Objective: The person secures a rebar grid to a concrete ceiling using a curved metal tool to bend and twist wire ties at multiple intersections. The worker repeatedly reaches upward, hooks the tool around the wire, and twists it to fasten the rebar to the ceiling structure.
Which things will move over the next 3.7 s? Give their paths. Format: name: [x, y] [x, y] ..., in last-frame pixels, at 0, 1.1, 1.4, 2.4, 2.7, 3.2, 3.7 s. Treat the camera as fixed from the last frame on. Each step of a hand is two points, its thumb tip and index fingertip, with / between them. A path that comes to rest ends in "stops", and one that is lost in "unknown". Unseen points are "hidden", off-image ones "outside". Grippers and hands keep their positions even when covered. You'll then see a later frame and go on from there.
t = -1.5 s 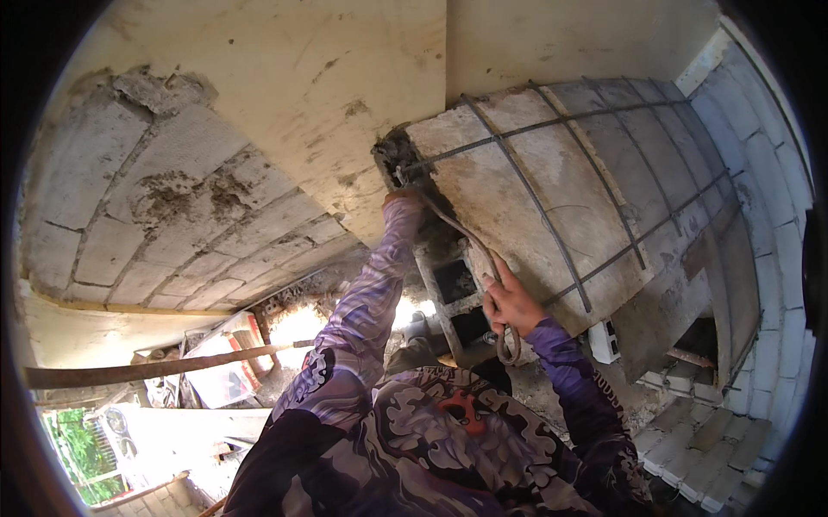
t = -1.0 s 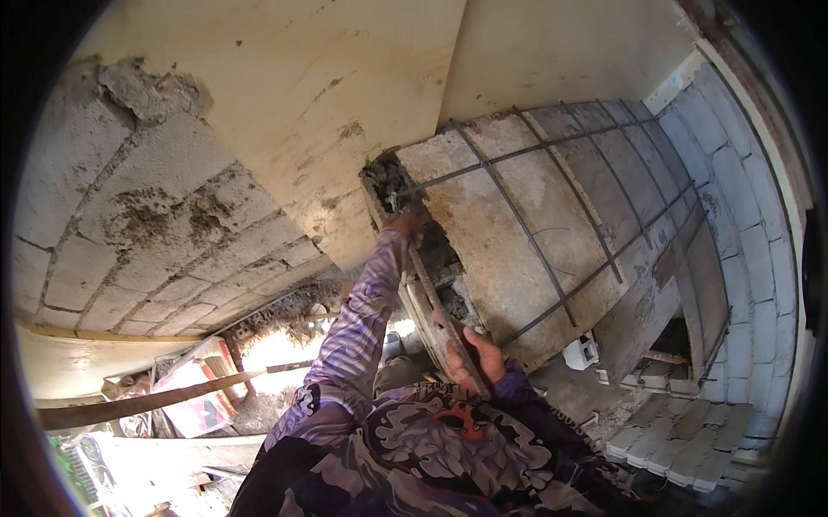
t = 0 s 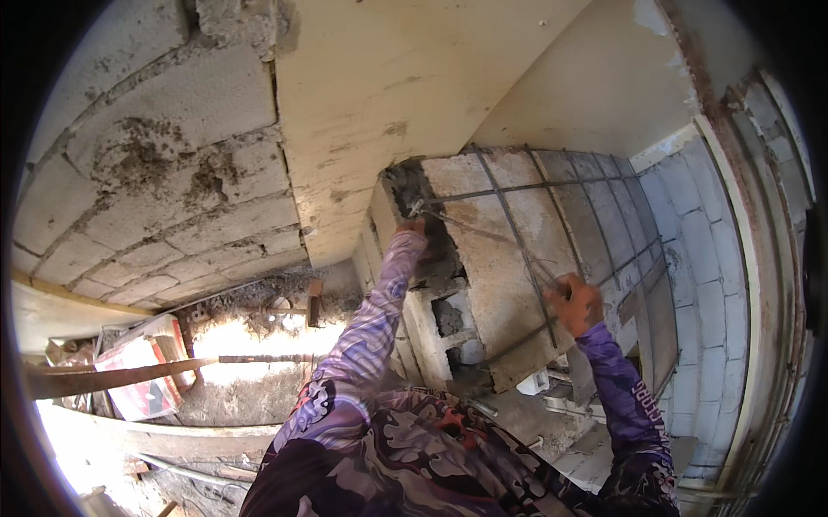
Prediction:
curved metal hook tool with loop handle: [520, 248] [444, 334] [442, 339] [513, 268] [489, 288] [572, 350] [609, 389]
left hand: [418, 222]/[420, 227] [424, 221]/[424, 230] [418, 224]/[412, 230] [428, 227]/[403, 207] [421, 229]/[402, 194] [388, 224]/[383, 203] [521, 274]/[519, 269]
right hand: [552, 296]/[562, 286] [454, 371]/[445, 346] [462, 374]/[445, 371] [546, 297]/[554, 293] [531, 331]/[536, 332] [569, 396]/[574, 403] [584, 400]/[583, 404]

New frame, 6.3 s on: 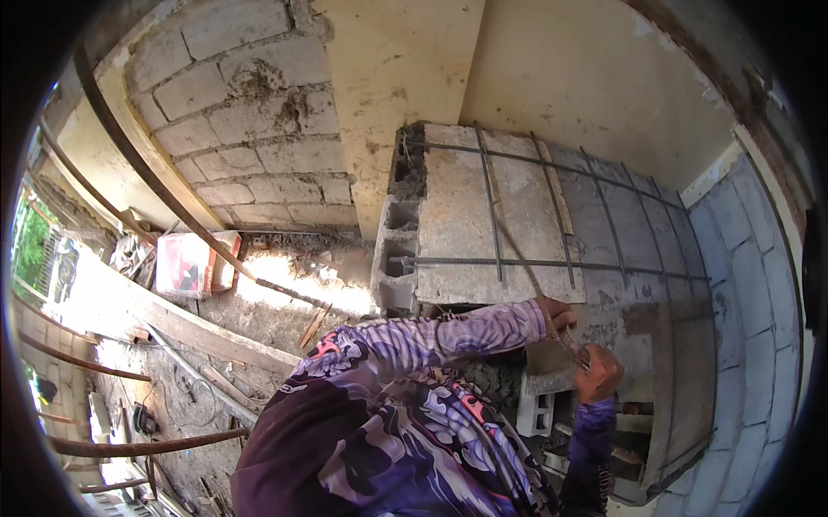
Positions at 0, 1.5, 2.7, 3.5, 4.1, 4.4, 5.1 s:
curved metal hook tool with loop handle: [540, 295] [545, 335] [582, 405] [626, 366] [635, 354] [619, 268] [579, 227]
left hand: [574, 319]/[568, 327] [557, 316]/[535, 349] [469, 230]/[474, 225] [478, 223]/[476, 220] [482, 246]/[484, 243] stops
right hand: [577, 350]/[586, 350] [543, 367]/[549, 369] [562, 440]/[558, 429] [601, 388]/[620, 376] [664, 335]/[655, 344] [641, 215]/[626, 251] [606, 154]/[587, 180]

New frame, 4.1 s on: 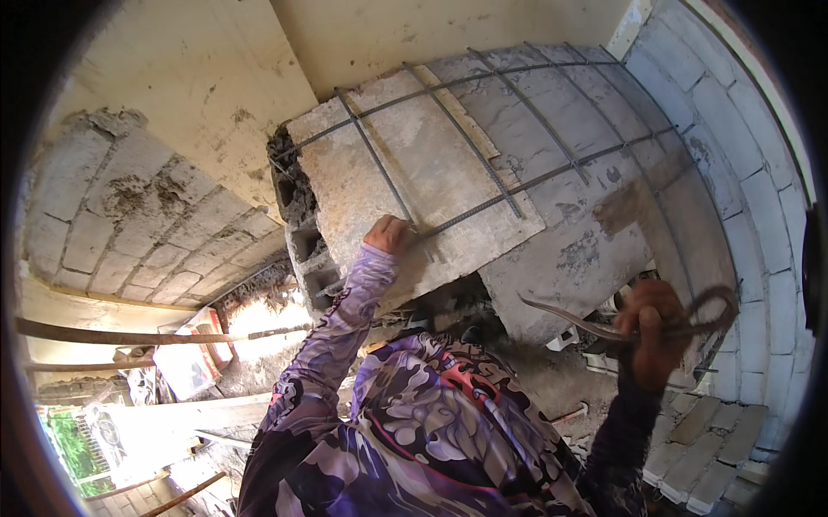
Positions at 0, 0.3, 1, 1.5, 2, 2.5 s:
curved metal hook tool with loop handle: [613, 335] [559, 224] [492, 169] [498, 181] [492, 186] [491, 188]
right hand: [648, 300]/[640, 312] [566, 137]/[562, 193] [484, 61]/[478, 104] [486, 77]/[481, 121] [480, 78]/[473, 115] [481, 78]/[475, 115]

